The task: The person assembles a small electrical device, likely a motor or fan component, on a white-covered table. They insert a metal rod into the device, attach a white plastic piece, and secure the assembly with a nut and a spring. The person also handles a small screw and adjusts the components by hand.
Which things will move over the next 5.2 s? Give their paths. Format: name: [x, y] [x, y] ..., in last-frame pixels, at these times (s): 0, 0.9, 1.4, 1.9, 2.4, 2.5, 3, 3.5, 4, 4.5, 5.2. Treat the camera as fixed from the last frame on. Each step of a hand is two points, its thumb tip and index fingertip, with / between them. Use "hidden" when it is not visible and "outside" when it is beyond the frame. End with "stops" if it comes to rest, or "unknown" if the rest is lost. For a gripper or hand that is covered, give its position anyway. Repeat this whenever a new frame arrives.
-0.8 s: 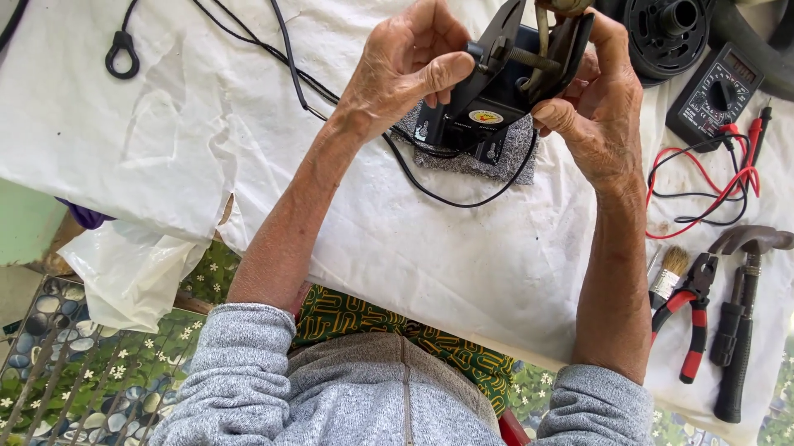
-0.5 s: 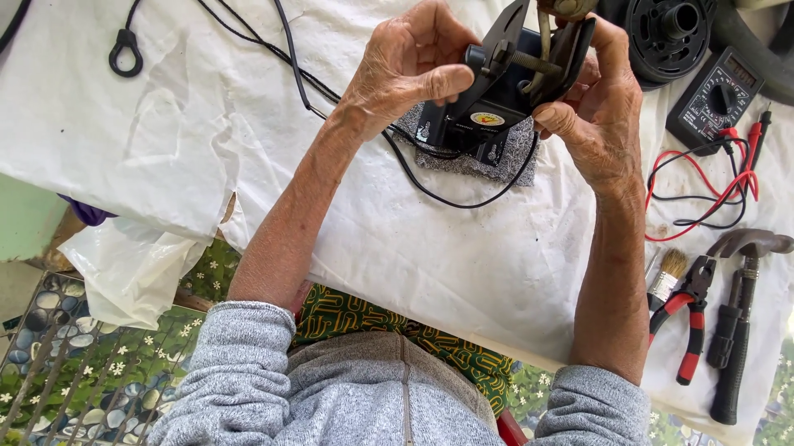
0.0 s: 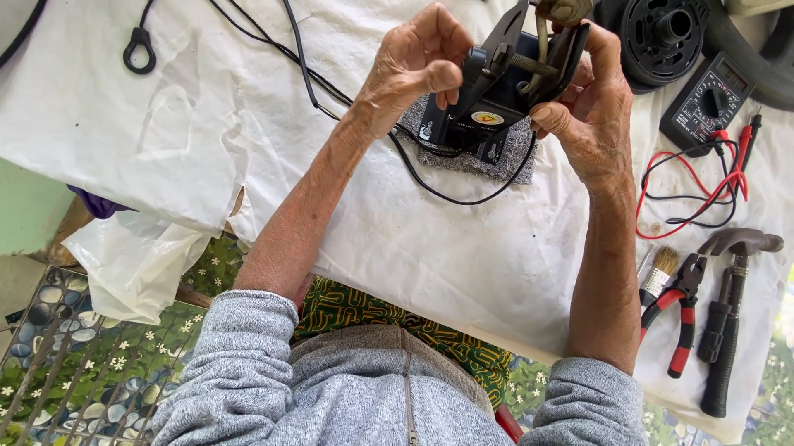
left hand: [462, 71]/[468, 50] [461, 79]/[482, 42] [471, 65]/[470, 49] [475, 74]/[488, 43] [482, 66]/[477, 51] [480, 76]/[486, 40] [480, 66]/[473, 47] [479, 71]/[482, 39] [478, 72]/[481, 41] [480, 80]/[486, 37] [477, 59]/[479, 30]
right hand: [537, 110]/[563, 28] [541, 103]/[565, 25] [497, 141]/[543, 67] [489, 127]/[522, 82] [486, 127]/[517, 87] [487, 127]/[519, 86] [486, 130]/[515, 92] [485, 130]/[515, 93] [486, 128]/[516, 90] stops

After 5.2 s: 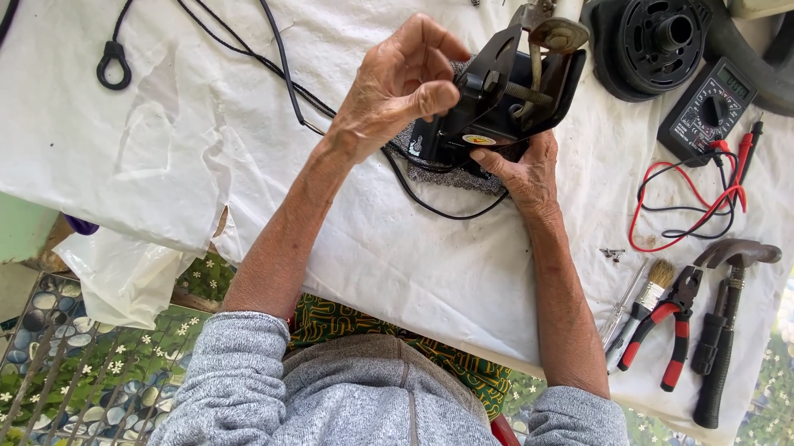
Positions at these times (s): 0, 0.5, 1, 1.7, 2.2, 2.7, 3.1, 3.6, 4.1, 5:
left hand: [460, 97]/[464, 60] [467, 91]/[453, 82] [456, 95]/[464, 70] [469, 104]/[464, 84] [464, 98]/[467, 77] [463, 93]/[464, 74] [473, 105]/[468, 80] [472, 102]/[473, 78] stops

